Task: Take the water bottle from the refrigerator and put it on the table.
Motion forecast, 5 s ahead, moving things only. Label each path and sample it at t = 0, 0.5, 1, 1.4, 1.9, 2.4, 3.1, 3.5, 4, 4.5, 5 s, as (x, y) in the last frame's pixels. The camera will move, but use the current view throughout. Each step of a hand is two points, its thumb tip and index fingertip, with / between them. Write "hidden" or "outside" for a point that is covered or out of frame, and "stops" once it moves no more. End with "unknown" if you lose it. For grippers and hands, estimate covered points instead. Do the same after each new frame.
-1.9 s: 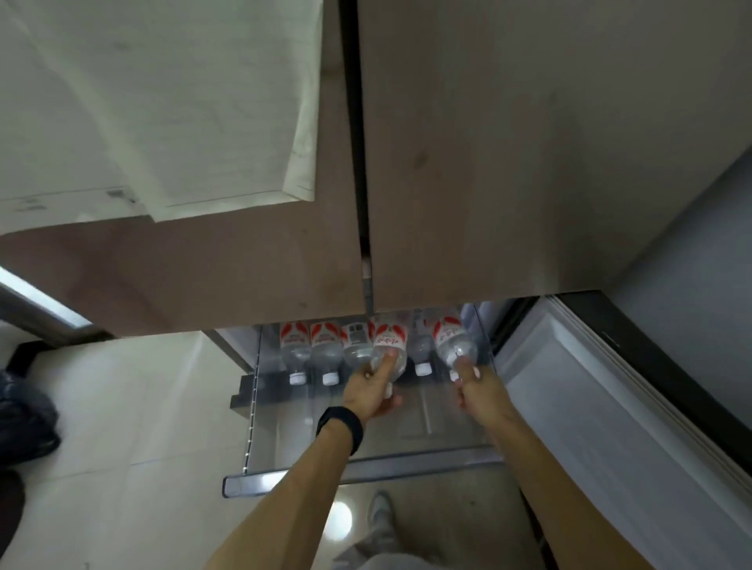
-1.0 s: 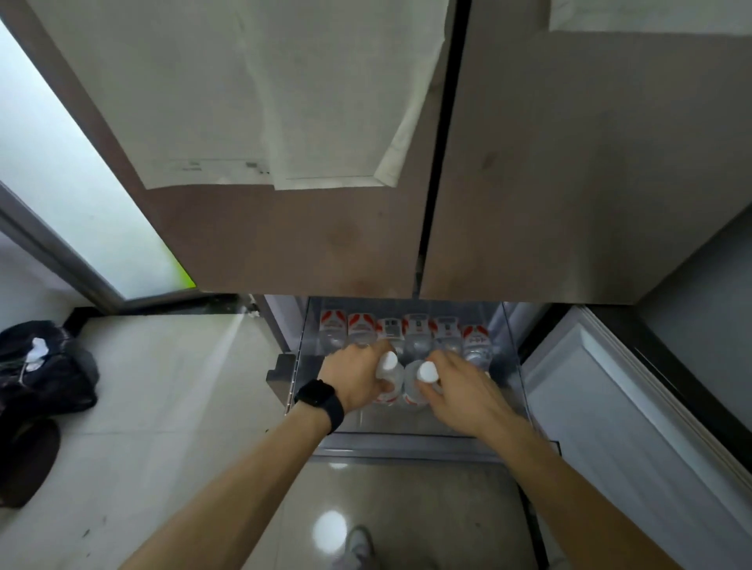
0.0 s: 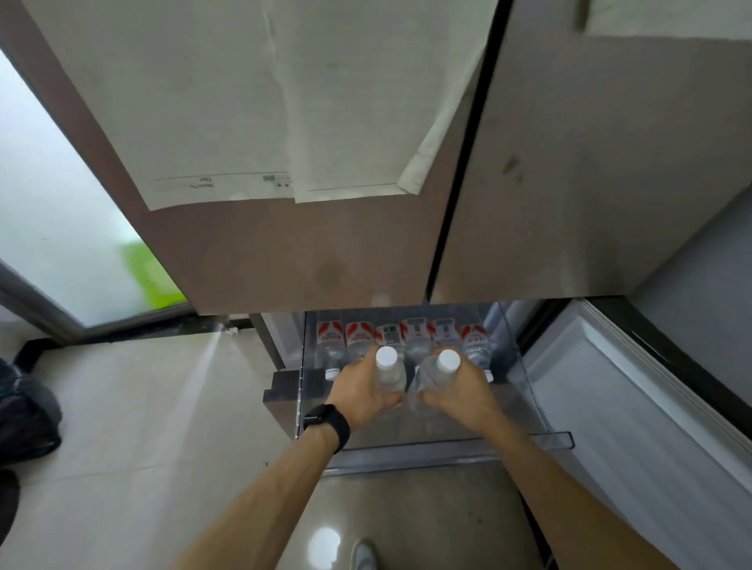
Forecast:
clear water bottle with red label: (390, 371) (351, 436) hidden hidden hidden hidden hidden hidden hidden hidden hidden
clear water bottle with red label: (436, 375) (498, 494) hidden hidden hidden hidden hidden hidden hidden hidden hidden
left hand: (406, 396)/(391, 357) (389, 440)/(344, 377) outside unknown
right hand: (419, 394)/(428, 367) (447, 458)/(455, 392) outside unknown

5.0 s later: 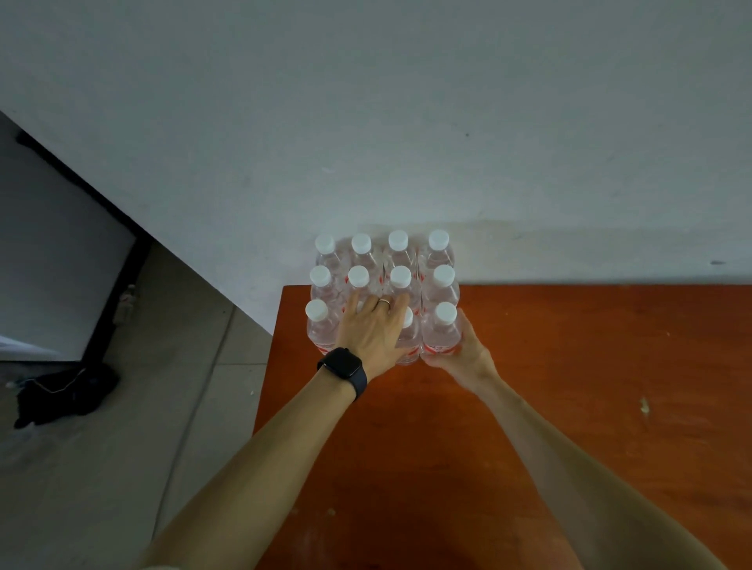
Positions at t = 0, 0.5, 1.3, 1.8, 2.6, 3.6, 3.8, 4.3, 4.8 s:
clear water bottle with red label: (442, 331) (432, 311) stops
left hand: (414, 343)/(399, 296) (492, 361)/(494, 324) unknown
right hand: (421, 357)/(454, 307) (566, 402)/(570, 373) unknown

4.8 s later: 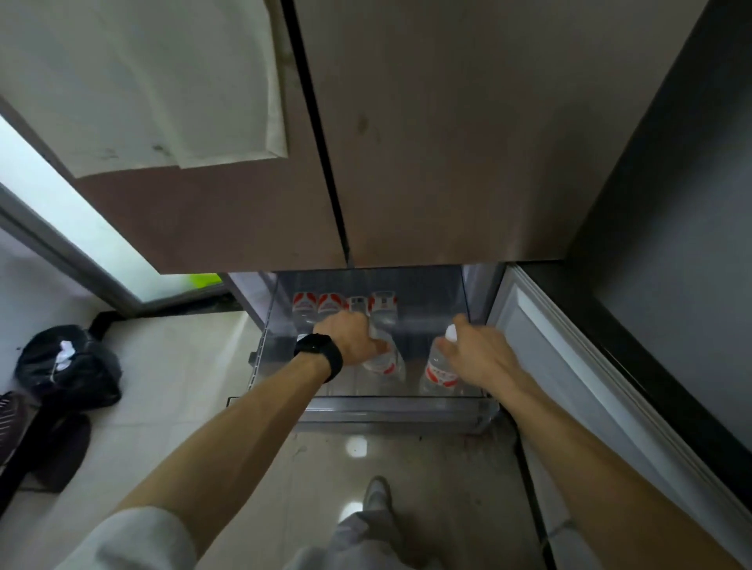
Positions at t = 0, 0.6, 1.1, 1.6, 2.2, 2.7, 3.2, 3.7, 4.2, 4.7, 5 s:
clear water bottle with red label: (383, 357) (375, 355) (378, 353) (360, 337) (54, 489) hidden hidden hidden hidden hidden hidden
clear water bottle with red label: (443, 367) (408, 358) (408, 357) (410, 353) (195, 417) outside hidden hidden hidden hidden hidden
left hand: (387, 341)/(361, 342) (392, 354)/(378, 337) (387, 373)/(380, 345) (369, 359)/(362, 324) (81, 503)/(31, 460) unknown
right hand: (439, 333)/(456, 328) (391, 356)/(405, 340) (390, 380)/(399, 339) (385, 370)/(401, 339) (152, 475)/(169, 394) unknown

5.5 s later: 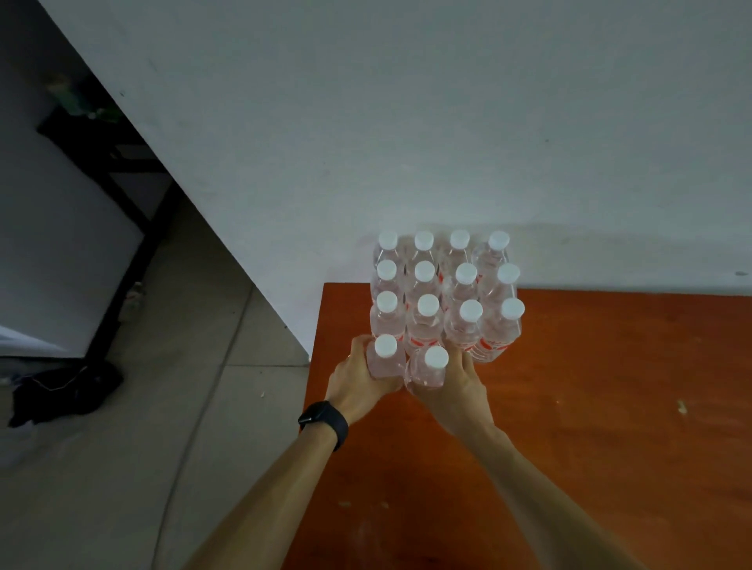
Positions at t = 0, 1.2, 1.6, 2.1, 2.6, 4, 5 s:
left hand: (408, 375)/(374, 334) (403, 378)/(382, 341) (403, 382)/(382, 340) (385, 404)/(353, 351) (406, 365)/(385, 325) (408, 351)/(396, 319) (398, 356)/(377, 321)
right hand: (402, 383)/(441, 334) (400, 369)/(431, 335) (397, 381)/(429, 335) (416, 387)/(451, 348) (410, 376)/(443, 337) (425, 366)/(435, 325) (456, 384)/(453, 345)

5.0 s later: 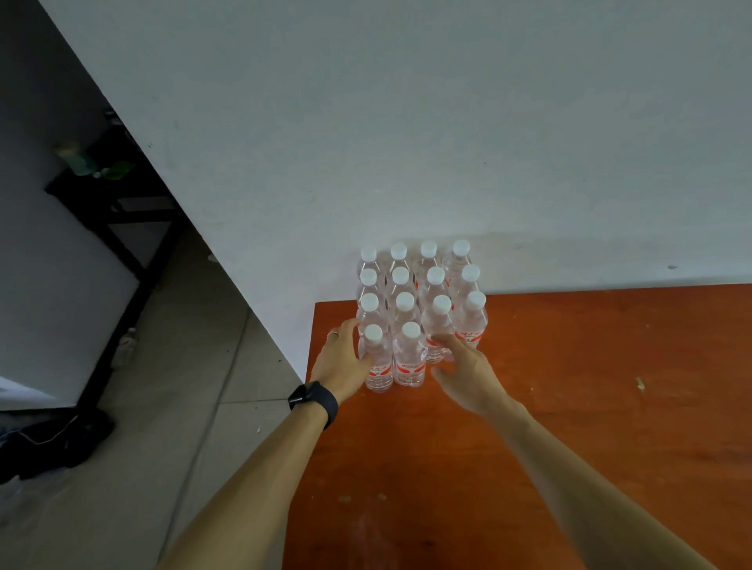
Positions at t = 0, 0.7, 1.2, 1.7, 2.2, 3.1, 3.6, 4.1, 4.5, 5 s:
left hand: (382, 345)/(362, 319) outside unknown
right hand: (433, 364)/(427, 332) outside unknown

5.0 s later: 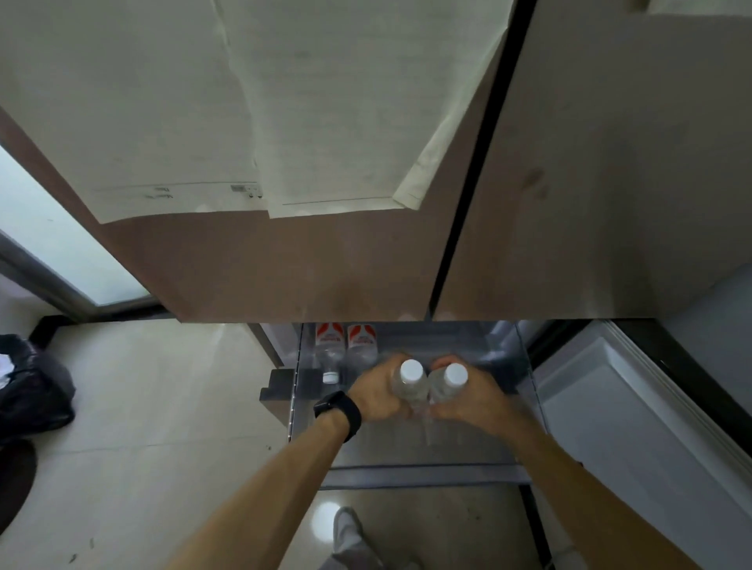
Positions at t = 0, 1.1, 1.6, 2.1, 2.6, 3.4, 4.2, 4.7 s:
clear water bottle with red label: (410, 383) (263, 443) outside hidden hidden hidden hidden hidden
clear water bottle with red label: (445, 384) (399, 397) outside hidden hidden hidden hidden hidden
left hand: (419, 412)/(417, 370) (308, 464)/(260, 418) unknown
right hand: (423, 415)/(430, 377) (387, 421)/(394, 373) unknown

